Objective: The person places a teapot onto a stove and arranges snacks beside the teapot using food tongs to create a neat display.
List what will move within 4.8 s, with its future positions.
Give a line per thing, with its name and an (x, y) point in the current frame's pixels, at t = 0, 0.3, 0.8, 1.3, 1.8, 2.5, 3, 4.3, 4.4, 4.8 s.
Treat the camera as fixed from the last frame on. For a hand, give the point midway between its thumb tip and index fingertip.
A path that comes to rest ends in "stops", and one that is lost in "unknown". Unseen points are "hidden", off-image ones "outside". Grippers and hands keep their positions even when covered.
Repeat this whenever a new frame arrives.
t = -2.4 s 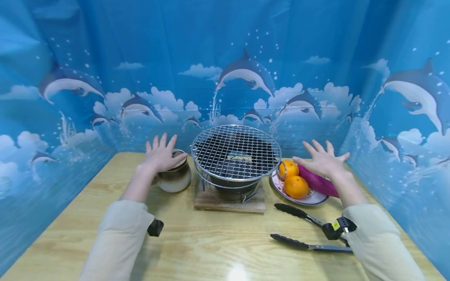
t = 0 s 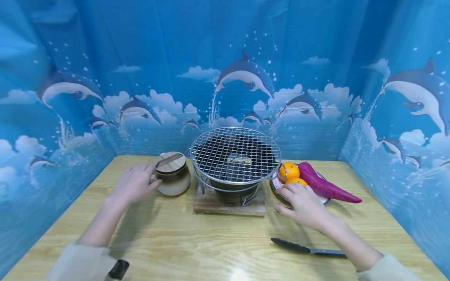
left hand: (157, 175) (151, 180) (150, 187) (145, 187) stops
right hand: (275, 200) (270, 204) (265, 209) (263, 210) (261, 212) (254, 214) stops

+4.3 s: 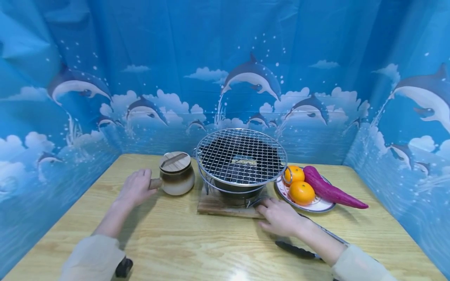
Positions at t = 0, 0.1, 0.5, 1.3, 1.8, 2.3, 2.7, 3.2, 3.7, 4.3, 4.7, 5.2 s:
ceramic teapot with wooden lid: (177, 174) (177, 174) (177, 174) (176, 174) (174, 173) (172, 168) (170, 163) (169, 157) (169, 151) (170, 145) (169, 141) (170, 136)
left hand: (151, 184) (151, 184) (151, 184) (150, 186) (149, 185) (147, 183) (144, 178) (143, 172) (143, 167) (143, 160) (142, 156) (143, 152)

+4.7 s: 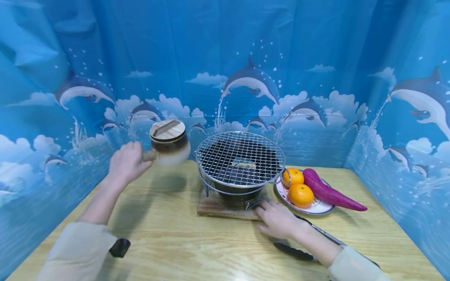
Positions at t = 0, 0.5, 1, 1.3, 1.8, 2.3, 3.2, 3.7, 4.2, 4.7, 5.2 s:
ceramic teapot with wooden lid: (170, 143) (171, 138) (172, 134) (173, 132) (173, 130) (175, 128) (185, 122) (195, 121) (206, 122) (211, 126) (214, 130)
left hand: (144, 158) (144, 153) (146, 148) (146, 146) (147, 145) (148, 142) (159, 134) (168, 127) (178, 132) (184, 136) (187, 138)

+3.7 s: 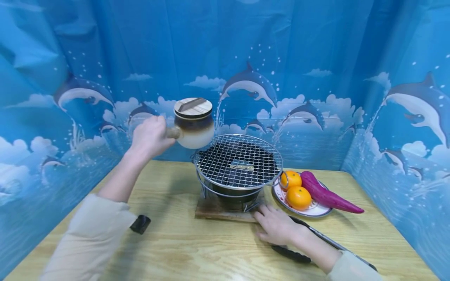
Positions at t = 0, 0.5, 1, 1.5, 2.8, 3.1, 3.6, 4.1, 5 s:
ceramic teapot with wooden lid: (194, 123) (205, 125) (210, 128) (213, 132) (218, 135) stops
left hand: (166, 129) (177, 134) (183, 137) (186, 140) (192, 142) (191, 143) (192, 142) stops

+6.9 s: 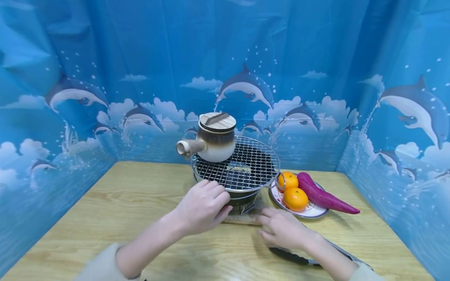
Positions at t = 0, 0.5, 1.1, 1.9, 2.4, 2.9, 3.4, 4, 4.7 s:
black-tipped metal tongs: (310, 262) (310, 262) (310, 262) (310, 262) (312, 261) (312, 261) (312, 260) (309, 256) (312, 249)
left hand: (226, 206) (216, 222) (207, 220) stops
right hand: (257, 228) (267, 227) (285, 232) (308, 243) (313, 249) (310, 251) (310, 251) (308, 249) (315, 242)

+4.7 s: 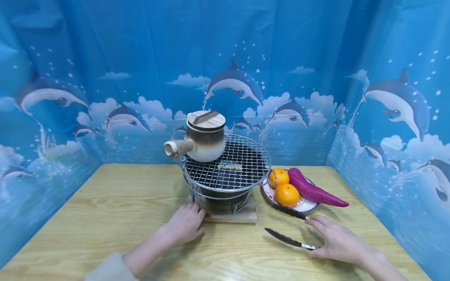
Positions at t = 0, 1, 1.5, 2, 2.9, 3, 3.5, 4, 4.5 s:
black-tipped metal tongs: (305, 246) (312, 224) (314, 220) (314, 218) (312, 218) stops
right hand: (307, 237) (318, 219) (319, 214) stops

